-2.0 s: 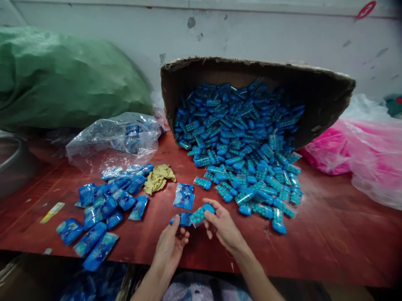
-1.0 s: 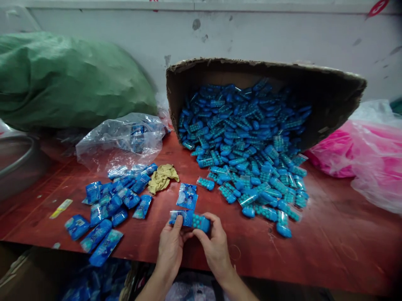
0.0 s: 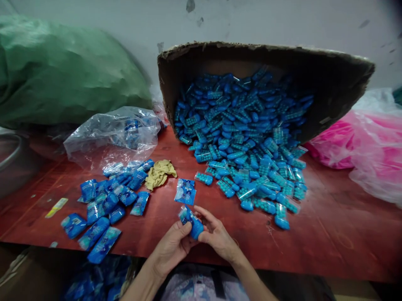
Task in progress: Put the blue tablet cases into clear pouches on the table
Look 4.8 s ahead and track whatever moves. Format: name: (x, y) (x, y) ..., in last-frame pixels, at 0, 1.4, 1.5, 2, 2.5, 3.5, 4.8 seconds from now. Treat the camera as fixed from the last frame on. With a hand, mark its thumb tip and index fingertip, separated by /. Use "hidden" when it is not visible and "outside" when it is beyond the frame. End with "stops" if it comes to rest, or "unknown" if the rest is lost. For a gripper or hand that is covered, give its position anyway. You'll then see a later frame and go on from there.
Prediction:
blue tablet case: (193, 224) (138, 227) stops
blue printed pouch: (190, 221) (137, 225) stops
blue tablet case: (203, 178) (203, 178) (203, 178) (203, 178) (203, 178) (202, 176) (204, 215)
blue printed pouch: hidden (183, 194) (180, 202) (186, 211) (183, 219) (189, 207) (189, 209)
left hand: (192, 223)/(198, 219) (182, 204)/(181, 205) (184, 204)/(183, 205) (189, 206)/(189, 210) (186, 210)/(185, 213) (187, 203)/(185, 207) (182, 202)/(185, 209)
right hand: (196, 239)/(193, 208) (189, 199)/(188, 205) (188, 204)/(187, 209) (193, 196)/(192, 204) (197, 195)/(197, 188) (199, 183)/(200, 180) (204, 221)/(199, 211)

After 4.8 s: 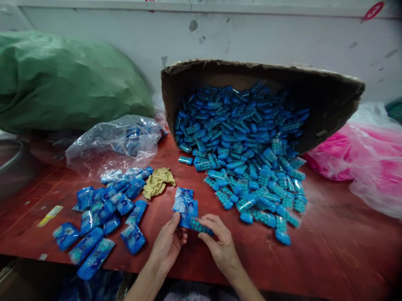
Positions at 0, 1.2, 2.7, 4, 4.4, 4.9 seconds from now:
blue tablet case: (202, 227) (192, 230) (190, 226) (187, 233) (188, 233) (184, 234)
blue printed pouch: (187, 221) (189, 226) (187, 223) (186, 230) (186, 232) (183, 232)
left hand: (180, 213)/(182, 221) (189, 225)/(194, 222) (186, 227)/(191, 231) (185, 229)/(190, 225) (187, 228)/(193, 229) (186, 229)/(194, 231)
right hand: (202, 234)/(197, 223) (194, 246)/(197, 212) (195, 230)/(194, 218) (192, 248)/(193, 220) (195, 238)/(195, 218) (193, 243)/(191, 220)

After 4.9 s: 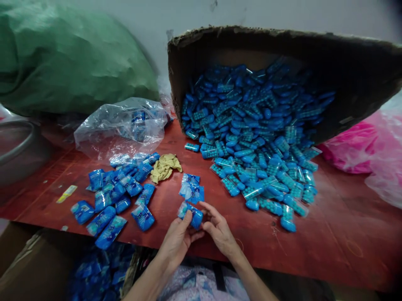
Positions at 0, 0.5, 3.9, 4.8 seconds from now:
blue tablet case: (192, 216) (141, 198) hidden hidden
blue printed pouch: (190, 214) (140, 197) hidden hidden
pile of packed blue cases: (113, 194) (100, 193) hidden hidden
left hand: (193, 212)/(201, 214) (120, 194)/(123, 187) (123, 246)/(127, 234) (167, 168)/(167, 166)
right hand: (200, 224)/(198, 203) (140, 215)/(142, 191) (157, 151)/(157, 148) (169, 168)/(164, 161)

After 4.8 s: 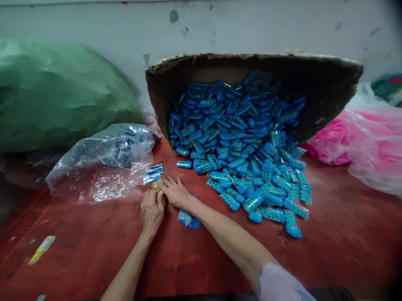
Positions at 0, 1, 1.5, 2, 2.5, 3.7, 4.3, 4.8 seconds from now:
crumpled yellow cloth: (158, 186) (164, 202) stops
blue tablet case: (230, 201) (230, 201) (230, 201) (230, 201) (224, 206) (218, 217) (217, 244) (216, 251)
blue printed pouch: hidden (194, 228) (202, 237) (206, 238) (198, 242) (197, 246) (195, 240) (196, 245)
left hand: (161, 194)/(161, 191) (198, 232)/(197, 229) (203, 235)/(201, 233) (205, 232)/(204, 233) (193, 237)/(194, 243) (192, 240)/(193, 247) (190, 236)/(195, 241) (196, 241)/(195, 241)
right hand: (164, 194)/(158, 186) (205, 229)/(198, 226) (204, 228)/(205, 235) (210, 227)/(211, 239) (227, 215)/(227, 209) (221, 223)/(219, 210) (218, 252)/(212, 234) (215, 255)/(210, 237)

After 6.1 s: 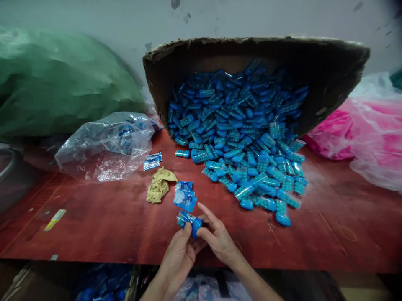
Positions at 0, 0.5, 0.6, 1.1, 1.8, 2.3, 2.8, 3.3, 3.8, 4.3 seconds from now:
blue tablet case: (191, 223) (111, 202) stops
blue printed pouch: (189, 222) (111, 202) stops
blue tablet case: (210, 175) (210, 175) (210, 175) (210, 175) (209, 178) (210, 191) (205, 216) (202, 218) (201, 216) (198, 219)
blue printed pouch: hidden hidden hidden (184, 210) (185, 216) (186, 215) (188, 212) (187, 212) (192, 211) (195, 217)
left hand: (192, 223)/(199, 222) (154, 222)/(159, 220) (170, 217)/(173, 216) (187, 207)/(187, 209) (183, 209)/(183, 214) (184, 209)/(186, 213) (186, 205)/(188, 212) (184, 206)/(187, 210) (189, 207)/(192, 212) (193, 213)/(197, 210)
right hand: (197, 232)/(196, 205) (192, 205)/(195, 202) (193, 202)/(195, 200) (194, 209)/(196, 213) (209, 185)/(207, 180) (213, 197)/(210, 185) (208, 225)/(203, 210) (209, 227)/(201, 212) (206, 224)/(200, 210) (204, 231)/(202, 202)

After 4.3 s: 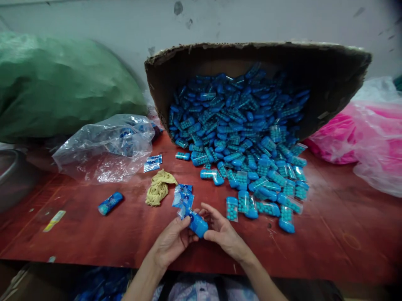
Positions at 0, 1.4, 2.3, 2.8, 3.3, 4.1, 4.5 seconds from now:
blue tablet case: (197, 223) (136, 214) stops
blue printed pouch: (193, 221) (136, 214) stops
blue printed pouch: hidden hidden (179, 202) (174, 215) (178, 219) (186, 212) (187, 213)
left hand: (191, 217)/(196, 214) (156, 223)/(158, 224) (185, 206)/(182, 209) (179, 213)/(177, 217) (180, 216)/(179, 218) (190, 213)/(187, 218) (188, 212)/(185, 223)
right hand: (203, 237)/(201, 206) (190, 205)/(191, 200) (188, 203)/(188, 204) (191, 195)/(191, 192) (190, 199)/(188, 199) (212, 211)/(213, 207) (221, 210)/(222, 202)

